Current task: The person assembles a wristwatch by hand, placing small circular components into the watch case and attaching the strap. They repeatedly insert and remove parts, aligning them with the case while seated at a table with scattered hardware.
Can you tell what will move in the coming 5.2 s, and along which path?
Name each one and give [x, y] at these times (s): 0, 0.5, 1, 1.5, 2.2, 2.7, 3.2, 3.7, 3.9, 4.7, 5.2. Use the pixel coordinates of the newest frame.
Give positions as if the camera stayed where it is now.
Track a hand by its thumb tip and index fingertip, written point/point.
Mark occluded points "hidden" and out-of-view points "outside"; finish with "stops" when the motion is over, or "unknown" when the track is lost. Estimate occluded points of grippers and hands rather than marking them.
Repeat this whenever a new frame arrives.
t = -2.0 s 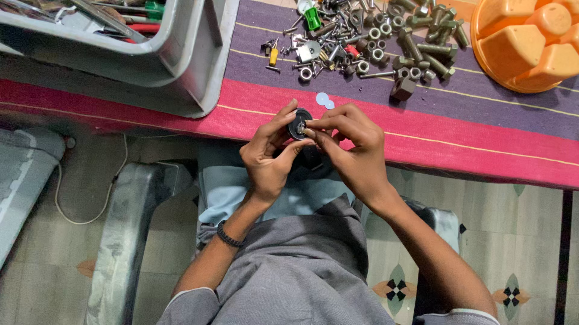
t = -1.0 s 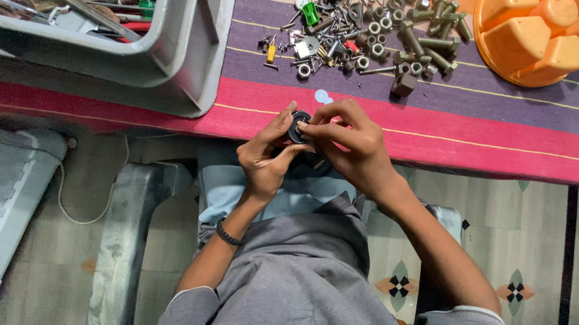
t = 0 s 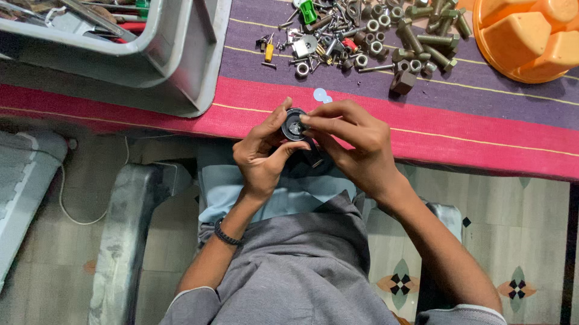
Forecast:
black wristwatch with strap: [295, 125] [302, 130] [303, 140] [305, 125] [302, 112] stops
small round white watch movement: [295, 128] [302, 134] [360, 104] [361, 100] [362, 95] stops
left hand: [299, 140]/[286, 111] [306, 145]/[286, 104] [306, 120]/[305, 114] [298, 109]/[299, 115] [301, 119]/[293, 102] [301, 117]/[304, 99] [299, 114]/[303, 98] [301, 117]/[303, 100] [303, 118]/[304, 100] [303, 116]/[302, 97] [307, 115]/[304, 97]
right hand: [313, 137]/[305, 116] [312, 143]/[315, 126] [365, 99]/[367, 97] [326, 130]/[329, 105] [310, 131]/[310, 119] [309, 127]/[308, 118] [310, 129]/[306, 118] [311, 128]/[309, 122] [311, 127]/[308, 121] [311, 125]/[306, 118] [316, 114]/[312, 108]

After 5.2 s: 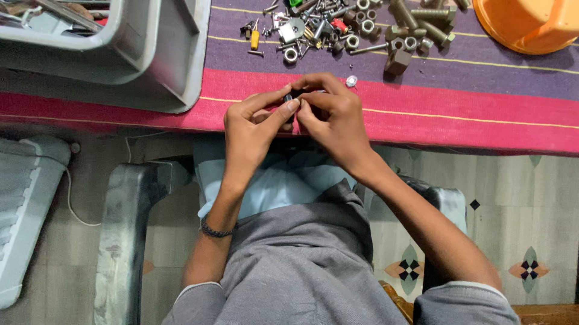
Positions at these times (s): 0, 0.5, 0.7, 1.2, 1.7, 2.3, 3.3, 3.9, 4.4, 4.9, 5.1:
black wristwatch with strap: [289, 97] [281, 110] [278, 112] [279, 111] [287, 121] [261, 124] [271, 131] stops
left hand: [293, 105]/[290, 86] [267, 90]/[287, 87] [263, 84]/[288, 97] [269, 80]/[278, 112] [286, 91]/[285, 108] [244, 86]/[271, 120] [255, 89]/[271, 122] [254, 91]/[271, 120] stops
right hand: [302, 103]/[298, 97] [301, 123]/[291, 103] [297, 125]/[292, 107] [290, 128]/[289, 109] [297, 117]/[295, 105] [390, 58]/[387, 45] unknown

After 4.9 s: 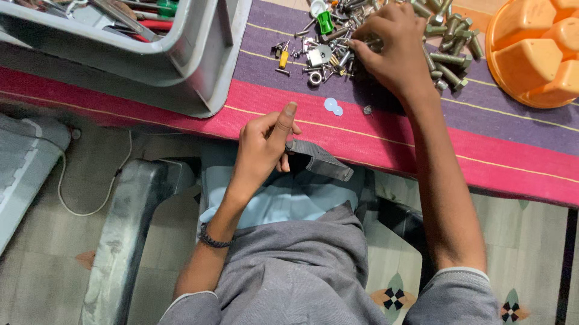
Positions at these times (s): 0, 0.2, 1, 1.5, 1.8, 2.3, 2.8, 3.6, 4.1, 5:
black wristwatch with strap: [294, 147] [294, 146] [330, 101] [319, 106] [311, 107] [314, 111] [314, 104] [313, 103] [313, 104] [322, 114]
left hand: [290, 110]/[296, 136] [291, 107]/[296, 134] [315, 92]/[333, 87] [309, 117]/[318, 86] [306, 127]/[305, 94] [309, 131]/[318, 88] [316, 122]/[316, 83] [319, 117]/[309, 84] [318, 118]/[305, 84] [323, 128]/[319, 95]
right hand: [355, 50]/[362, 42] [356, 46]/[362, 33] [399, 74]/[397, 62] [347, 120]/[346, 107] [335, 128]/[336, 118] [339, 131]/[337, 118] [334, 120]/[334, 111] [333, 124]/[334, 115] [332, 126]/[334, 116] [337, 126]/[341, 117]

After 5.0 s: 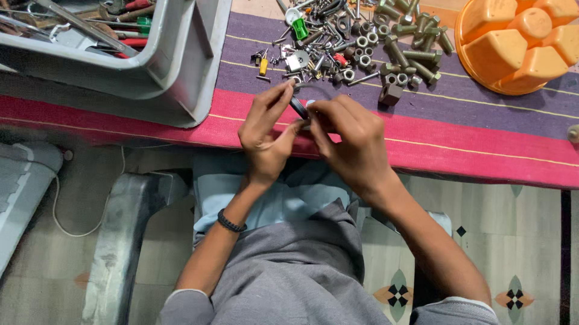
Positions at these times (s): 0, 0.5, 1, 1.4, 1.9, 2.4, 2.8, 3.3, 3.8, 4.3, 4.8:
black wristwatch with strap: [299, 107] [296, 104] [277, 92] [285, 99] [288, 91] [276, 104] [285, 104] [289, 101] [275, 95] [259, 79] [262, 82]
left hand: [301, 122]/[292, 88] [301, 120]/[290, 94] [259, 95]/[267, 79] [267, 101]/[283, 102] [275, 100]/[288, 96] [268, 92]/[277, 97] [291, 94]/[287, 103] [299, 94]/[286, 107] [277, 92]/[278, 92] [259, 90]/[252, 67] [262, 90]/[256, 69]
right hand: [313, 117]/[314, 108] [332, 111]/[330, 101] [361, 76]/[363, 57] [297, 110]/[302, 95] [282, 124]/[298, 107] [392, 34]/[394, 28] outside outside outside [348, 46]/[343, 13] [341, 73]/[330, 55]

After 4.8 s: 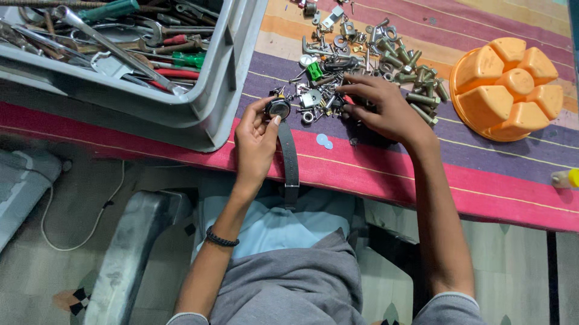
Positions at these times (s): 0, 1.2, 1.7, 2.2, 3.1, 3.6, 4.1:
black wristwatch with strap: [279, 110] [283, 112] [283, 112] [283, 111] [267, 107] [274, 111] [272, 114]
thin metal pin: hidden hidden hidden hidden hidden [288, 78] [286, 118]
left hand: [278, 117]/[274, 98] [281, 119]/[277, 100] [282, 119]/[278, 100] [281, 120]/[278, 101] [264, 115]/[254, 93] [267, 118]/[266, 94] [261, 112]/[273, 96]
right hand: [350, 108]/[341, 91] [325, 42]/[327, 32] [319, 48]/[310, 39] [327, 33]/[334, 32] [296, 66]/[297, 64] [301, 86]/[296, 71] [295, 125]/[296, 119]

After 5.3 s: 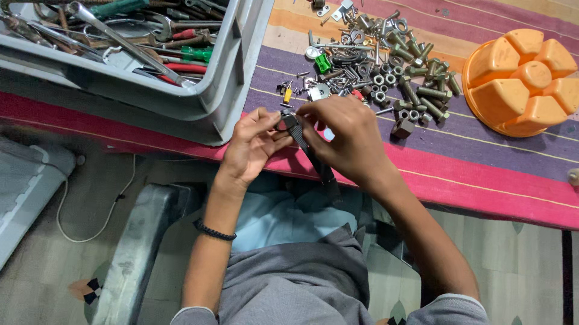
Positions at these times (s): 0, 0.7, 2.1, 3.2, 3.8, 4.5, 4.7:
black wristwatch with strap: [289, 122] [284, 127] [273, 120] [270, 119] [269, 117] [282, 124] [287, 126]
left hand: [272, 116]/[271, 118] [264, 111]/[290, 113] [259, 118]/[273, 102] [260, 118]/[268, 101] [254, 116]/[263, 100] [262, 116]/[288, 100] [271, 121]/[292, 103]
right hand: [303, 125]/[304, 116] [297, 141]/[303, 133] [288, 134]/[289, 127] [288, 136]/[289, 128] [290, 132]/[295, 126] [310, 119]/[313, 103] [292, 133]/[300, 105]

